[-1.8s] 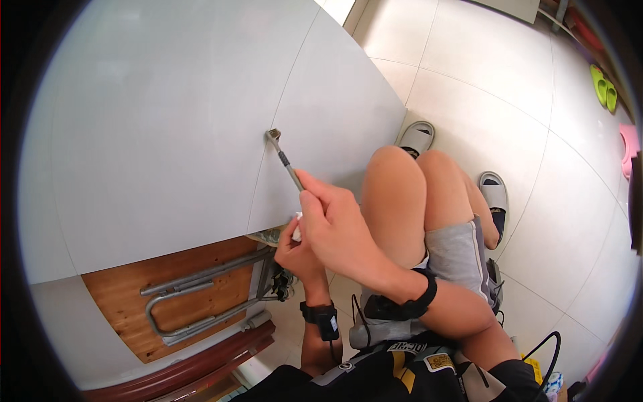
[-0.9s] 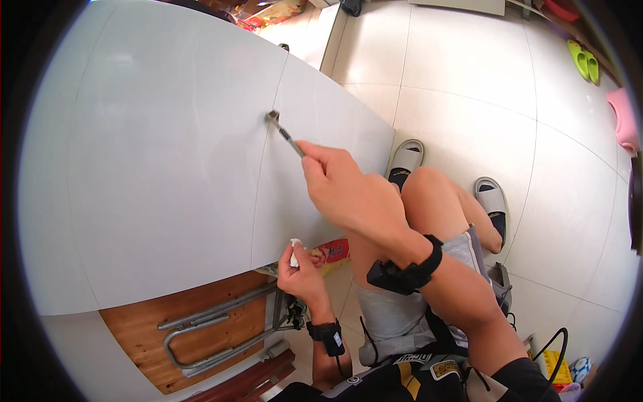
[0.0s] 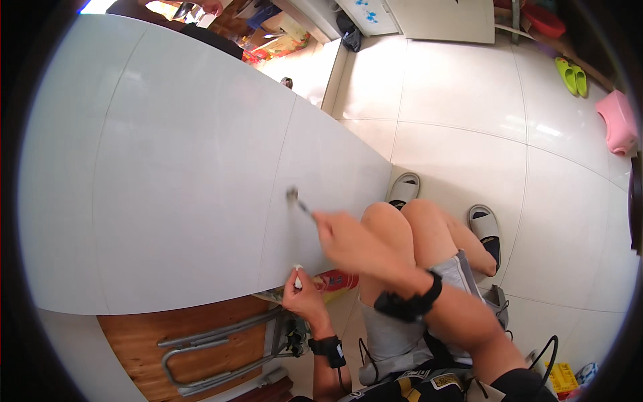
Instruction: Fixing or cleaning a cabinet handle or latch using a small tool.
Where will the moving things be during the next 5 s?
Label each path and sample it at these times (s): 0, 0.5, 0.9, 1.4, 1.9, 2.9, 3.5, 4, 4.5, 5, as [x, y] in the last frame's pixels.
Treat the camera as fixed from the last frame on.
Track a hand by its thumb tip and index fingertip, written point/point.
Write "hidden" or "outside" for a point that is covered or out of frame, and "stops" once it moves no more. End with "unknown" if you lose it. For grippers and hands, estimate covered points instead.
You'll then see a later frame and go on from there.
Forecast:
small metal tapping hammer: [306, 210] [304, 249] [330, 228] [355, 208] [317, 262] [313, 263] [307, 260] [309, 257] [310, 234] [309, 247]
small white marker stick: [298, 277] [282, 277] [289, 223] hidden hidden hidden hidden hidden hidden hidden
left hand: [298, 270]/[295, 269] [286, 267]/[283, 266] [294, 217]/[288, 215] [311, 189]/[307, 198] [343, 288]/[337, 290] [352, 299]/[350, 303] [355, 301]/[353, 305] [357, 302]/[355, 306] [353, 302]/[355, 301] [353, 301]/[357, 298]
right hand: [321, 218]/[318, 223] [319, 265]/[314, 250] [338, 266]/[340, 237] [346, 254]/[354, 223] [322, 281]/[317, 259] [317, 280]/[319, 257] [315, 285]/[313, 261] [315, 278]/[314, 257] [323, 276]/[317, 240] [312, 265]/[314, 259]

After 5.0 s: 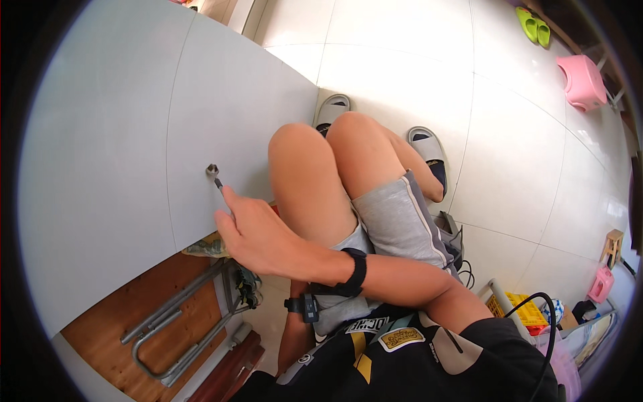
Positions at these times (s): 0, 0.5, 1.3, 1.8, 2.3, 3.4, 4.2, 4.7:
small metal tapping hammer: [219, 186] [221, 137] [221, 96] [232, 100] [237, 91] [235, 93] [254, 83] [265, 78]
left hand: [291, 241]/[293, 237] [305, 237]/[299, 229] [308, 233]/[305, 230] [302, 225]/[299, 222] [266, 209]/[264, 202] [272, 229]/[270, 229] [295, 220]/[294, 222] [300, 209]/[301, 210]
right hand: [225, 207]/[228, 199] [236, 151]/[232, 154] [241, 92]/[235, 87] [243, 104]/[241, 94] [257, 104]/[256, 83] [249, 103]/[241, 83] unknown

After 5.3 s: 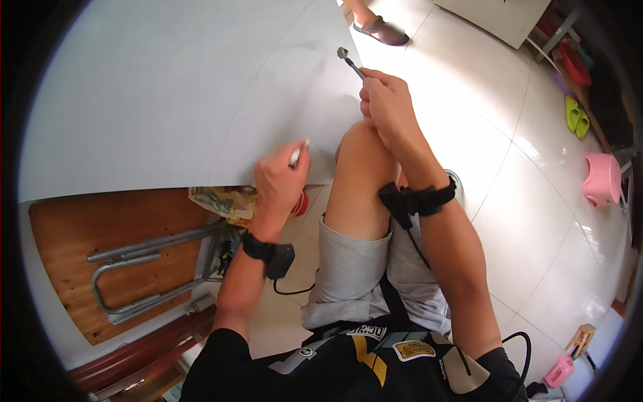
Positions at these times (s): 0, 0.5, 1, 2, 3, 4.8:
small metal tapping hammer: [353, 65] [413, 108] [430, 106] [461, 109] [276, 134] [275, 135]
small white marker stick: [297, 154] hidden hidden hidden [281, 233] [278, 219]
left hand: [305, 150]/[300, 144] [332, 52]/[329, 55] [330, 8]/[322, 12] [306, 129]/[308, 132] [289, 226]/[285, 227] [288, 211]/[279, 203]
right hand: [369, 84]/[355, 77] [416, 137]/[412, 118] [432, 141]/[427, 120] [469, 146]/[461, 124] [289, 165]/[281, 141] [282, 186]/[276, 157]

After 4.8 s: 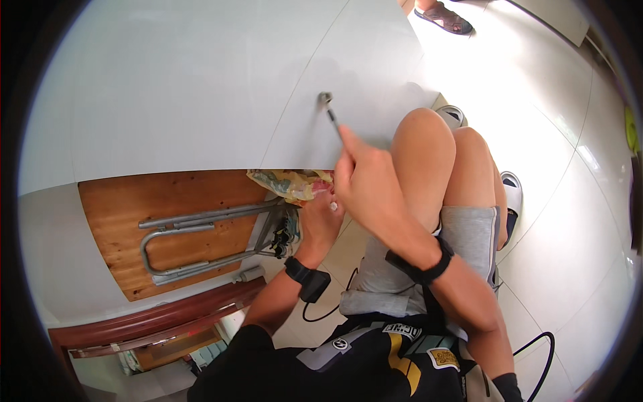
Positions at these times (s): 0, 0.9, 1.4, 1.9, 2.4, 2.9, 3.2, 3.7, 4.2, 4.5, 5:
small metal tapping hammer: [334, 120] [338, 117] [349, 123] [313, 129] [322, 124] [307, 146] [318, 132] [359, 91] [359, 74] [341, 79] [338, 88]
small white marker stick: [334, 204] [315, 173] [335, 122] [337, 159] [339, 197] [323, 179] [305, 153] [318, 90] [340, 156] [337, 176] [314, 117]
left hand: [344, 197]/[336, 188] [325, 161]/[320, 160] [338, 133]/[333, 134] [350, 190]/[354, 192] [354, 186]/[352, 183] [331, 171]/[327, 167] [310, 145]/[305, 142] [319, 84]/[315, 77] [346, 154]/[343, 151] [343, 170]/[341, 166] [319, 109]/[316, 104]
right hand: [338, 172]/[334, 142] [356, 155]/[350, 128] [364, 162]/[359, 138] [333, 180]/[325, 143] [339, 172]/[336, 134] [335, 180]/[327, 146] [343, 168]/[334, 135] [373, 130]/[371, 106] [368, 107]/[365, 84] [358, 120]/[354, 94] [360, 116]/[359, 91]

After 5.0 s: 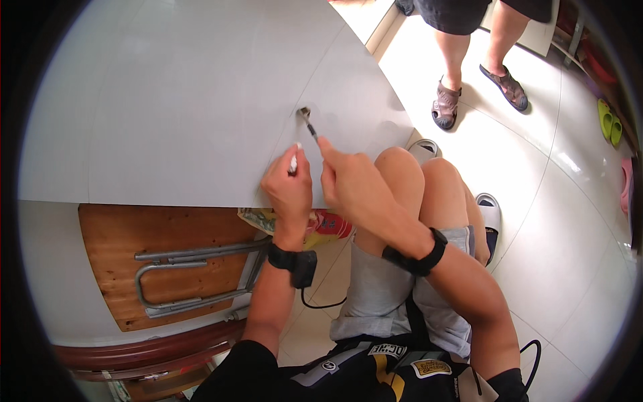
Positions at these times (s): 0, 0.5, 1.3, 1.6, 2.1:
small metal tapping hammer: [313, 134] [333, 123] [298, 157] [315, 149] [304, 141]
small white marker stick: [294, 160] [303, 138] [269, 180] [274, 160] [304, 160]
left hand: [299, 153]/[296, 148] [307, 131]/[302, 126] [274, 170]/[270, 165] [277, 154]/[275, 147] [311, 155]/[305, 153]
right hand: [333, 157]/[331, 135] [350, 155]/[344, 133] [322, 186]/[315, 160] [333, 181]/[328, 155] [324, 171]/[318, 143]

